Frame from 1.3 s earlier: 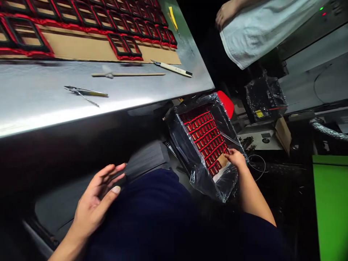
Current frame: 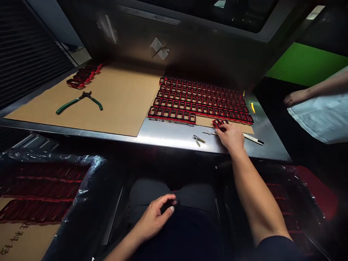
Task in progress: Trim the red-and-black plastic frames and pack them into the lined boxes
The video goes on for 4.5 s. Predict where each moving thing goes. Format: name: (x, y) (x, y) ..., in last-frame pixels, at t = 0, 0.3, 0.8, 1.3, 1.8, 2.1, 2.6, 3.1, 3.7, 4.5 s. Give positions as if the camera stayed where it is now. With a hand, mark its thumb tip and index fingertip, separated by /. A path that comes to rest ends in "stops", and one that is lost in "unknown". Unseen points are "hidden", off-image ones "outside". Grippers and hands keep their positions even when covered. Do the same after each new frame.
red-and-black plastic frame: (223, 125) (175, 186) (181, 203) (176, 207) (175, 208) (175, 210) (179, 204) (173, 208) (172, 208) (175, 214)
red-and-black plastic frame: (217, 124) (163, 191) (163, 212) (161, 220) (163, 225) (163, 226) (158, 212) (162, 217) (161, 218) (164, 220)
left hand: (174, 208)/(176, 198) (170, 189)/(171, 175) (176, 213)/(176, 203) (172, 220)/(172, 215) (172, 223)/(173, 223) (170, 225)/(171, 225) (167, 210)/(171, 200) (175, 223)/(174, 197) (174, 223)/(171, 191) (173, 223)/(168, 192)
right hand: (218, 130)/(219, 130) (172, 206)/(167, 194) (186, 202)/(181, 191) (184, 205)/(179, 199) (181, 202)/(174, 199) (179, 202)/(173, 204) (182, 208)/(177, 203) (177, 217)/(168, 215) (179, 213)/(171, 207) (179, 209)/(176, 210)

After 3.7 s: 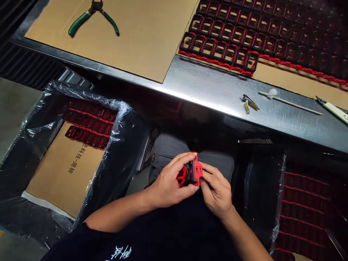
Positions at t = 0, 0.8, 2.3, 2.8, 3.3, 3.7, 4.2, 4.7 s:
red-and-black plastic frame: (195, 171) (198, 179) (191, 173) (194, 170) (202, 180) (197, 180) stops
metal nail clipper: (249, 103) (249, 103) (249, 103) (247, 127) (214, 187) (208, 187) (208, 188) (206, 190)
left hand: (194, 184)/(197, 156) (193, 183)/(196, 159) (192, 182)/(196, 156) (195, 187)/(198, 152) (202, 197)/(208, 159) (199, 198)/(204, 159) (198, 201)/(205, 161) (196, 203)/(203, 160)
right hand: (201, 178)/(195, 172) (204, 177)/(198, 175) (222, 153)/(223, 149) (244, 134)/(245, 126) (210, 195)/(207, 193) (205, 197)/(202, 194) (205, 198)/(201, 195) (205, 199)/(198, 197)

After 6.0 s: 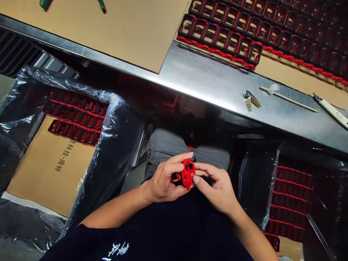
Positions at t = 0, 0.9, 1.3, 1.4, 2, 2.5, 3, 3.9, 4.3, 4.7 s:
red-and-black plastic frame: (188, 174) (193, 183) (192, 184) (192, 185) (192, 187) (193, 187) (193, 187) (185, 177) stops
left hand: (192, 185)/(187, 168) (193, 189)/(191, 185) (193, 190)/(188, 187) (193, 191)/(189, 187) (192, 193)/(191, 187) (191, 192)/(191, 188) (192, 194)/(191, 188) (189, 204)/(183, 166) stops
right hand: (193, 177)/(188, 167) (195, 179)/(189, 187) (196, 181)/(195, 195) (197, 182)/(193, 194) (196, 184)/(191, 194) (197, 183)/(193, 195) (197, 183)/(194, 196) (213, 164)/(207, 172) (188, 189)/(186, 180) (187, 188)/(183, 178)

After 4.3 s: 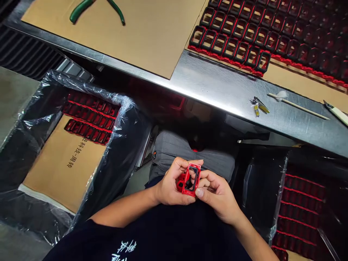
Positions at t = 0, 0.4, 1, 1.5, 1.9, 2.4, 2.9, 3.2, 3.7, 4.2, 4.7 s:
red-and-black plastic frame: (191, 179) (190, 178) (191, 174) (195, 173) (197, 174) (197, 178) (199, 174) (198, 173) (192, 172) stops
red-and-black plastic frame: (181, 182) (180, 180) (183, 177) (184, 178) (182, 176) (178, 185) (184, 176) stops
left hand: (195, 205)/(190, 170) (194, 205)/(189, 169) (199, 194)/(189, 167) (200, 194)/(192, 168) (194, 186)/(193, 171) (189, 166)/(203, 179) (201, 198)/(196, 161) (202, 191)/(199, 159) (196, 189)/(194, 157) (198, 190)/(193, 159) (198, 191)/(192, 160)
right hand: (195, 191)/(192, 182) (193, 189)/(189, 179) (200, 181)/(190, 174) (195, 184)/(195, 172) (202, 183)/(197, 167) (204, 183)/(196, 168) (205, 177)/(194, 174) (204, 178)/(193, 175) (200, 178)/(191, 177) (201, 179)/(190, 174) (200, 180)/(191, 172)

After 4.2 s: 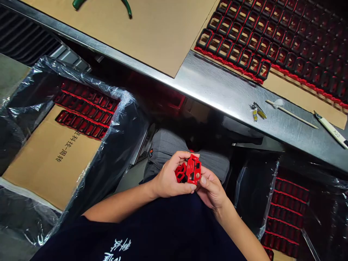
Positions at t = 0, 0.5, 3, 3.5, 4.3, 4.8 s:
red-and-black plastic frame: (194, 170) (193, 171) (43, 119) (61, 111) stops
red-and-black plastic frame: (181, 173) (181, 174) hidden (216, 165) (202, 167) (200, 169)
left hand: (196, 189)/(192, 158) (195, 191)/(191, 160) (68, 98)/(75, 101) (210, 175)/(210, 168) (197, 176)/(199, 168) (193, 178)/(203, 159)

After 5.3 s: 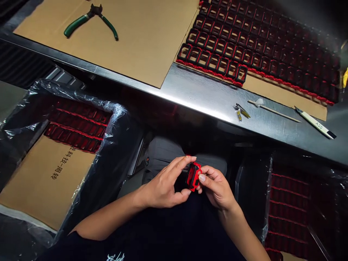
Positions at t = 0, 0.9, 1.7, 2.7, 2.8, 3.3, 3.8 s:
red-and-black plastic frame: (194, 176) (190, 171) (192, 176) (192, 179) (193, 180) (200, 183) (195, 181)
left hand: (186, 187)/(193, 157) (196, 189)/(192, 161) (187, 183)/(195, 160) (191, 184)/(193, 159) (191, 185)/(193, 161) (207, 210)/(195, 159) (200, 194)/(202, 158)
right hand: (198, 175)/(195, 177) (193, 181)/(186, 178) (205, 174)/(201, 170) (198, 181)/(195, 179) (199, 182)/(196, 181) (203, 177)/(199, 185) (203, 179)/(192, 172)

